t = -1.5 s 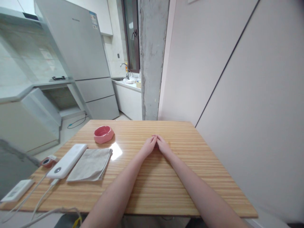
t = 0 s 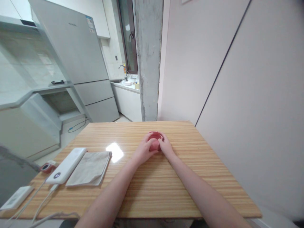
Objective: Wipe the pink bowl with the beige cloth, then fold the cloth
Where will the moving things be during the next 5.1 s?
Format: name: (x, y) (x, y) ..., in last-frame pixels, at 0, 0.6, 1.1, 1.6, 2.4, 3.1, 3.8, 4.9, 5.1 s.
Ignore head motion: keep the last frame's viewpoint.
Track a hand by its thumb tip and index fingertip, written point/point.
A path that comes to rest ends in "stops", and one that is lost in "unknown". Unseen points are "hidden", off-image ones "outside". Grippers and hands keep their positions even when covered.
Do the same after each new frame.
pink bowl: (155, 141) (154, 141) (153, 141) (152, 141) (147, 135) stops
beige cloth: (90, 168) (110, 175) (148, 150) (155, 140) (153, 140) (152, 142) hidden (154, 141) (154, 141)
left hand: (156, 147)/(156, 141) (108, 165)/(98, 153) (150, 145)/(146, 140) (147, 138)/(148, 140) (144, 134)/(141, 128) (146, 133)/(142, 129) (147, 134)/(143, 129) (149, 136)/(143, 127) (151, 137)/(143, 128)
right hand: (159, 140)/(157, 133) (159, 139)/(157, 133) (152, 144)/(149, 137) (154, 147)/(153, 143) (152, 147)/(145, 141) (150, 148)/(145, 140) unknown

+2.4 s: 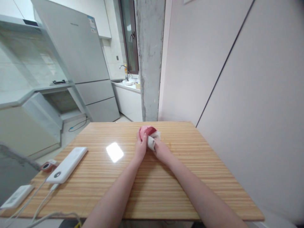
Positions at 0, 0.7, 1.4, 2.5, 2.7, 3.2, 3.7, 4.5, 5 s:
left hand: (145, 134)/(142, 128) (147, 133)/(142, 129) (148, 134)/(143, 129) (150, 137)/(144, 127) (152, 137)/(144, 128) (152, 136)/(145, 128) stops

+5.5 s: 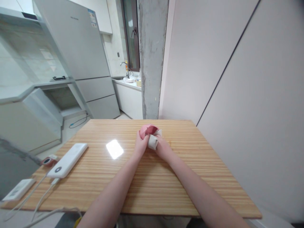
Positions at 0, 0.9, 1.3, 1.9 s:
right hand: (153, 145)/(148, 141) (154, 142)/(148, 137) stops

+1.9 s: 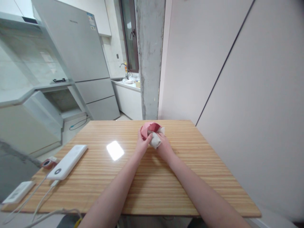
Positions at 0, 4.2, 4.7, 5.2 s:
pink bowl: (150, 132) (151, 134) (151, 135) (143, 133)
beige cloth: (157, 138) (156, 133) (156, 133) (148, 136)
right hand: (153, 142)/(148, 135) (153, 139)/(152, 131) (152, 139)/(153, 130) (147, 145)/(150, 130)

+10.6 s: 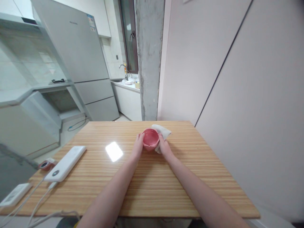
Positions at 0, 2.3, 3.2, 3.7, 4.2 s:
pink bowl: (151, 139) (143, 133) (189, 130) stops
beige cloth: (161, 134) (153, 148) (156, 143) stops
left hand: (145, 132)/(145, 133) (138, 133)/(139, 131) (158, 153)/(159, 150) (157, 152)/(157, 152) (153, 152)/(155, 151)
right hand: (158, 133)/(155, 136) (156, 135)/(155, 139) (182, 132)/(187, 133) (182, 133)/(187, 133) (163, 143)/(164, 143)

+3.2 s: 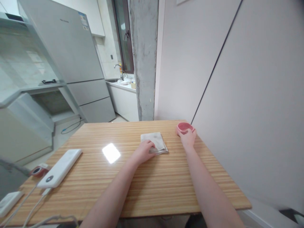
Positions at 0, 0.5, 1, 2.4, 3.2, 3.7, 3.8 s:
beige cloth: (154, 143) (154, 144) (153, 144) (145, 140) (145, 142) (144, 140) (142, 140)
left hand: (156, 153)/(156, 150) (155, 152)/(155, 152) (151, 152)/(153, 150) (124, 136)/(126, 141) (124, 140)/(124, 142) (124, 135)/(120, 129) (127, 132)/(122, 124)
right hand: (178, 131)/(183, 132) (179, 132)/(184, 132) (160, 142)/(162, 142) (160, 141)/(164, 142) (164, 144)/(165, 146) (152, 148)/(157, 137) (150, 148)/(155, 137)

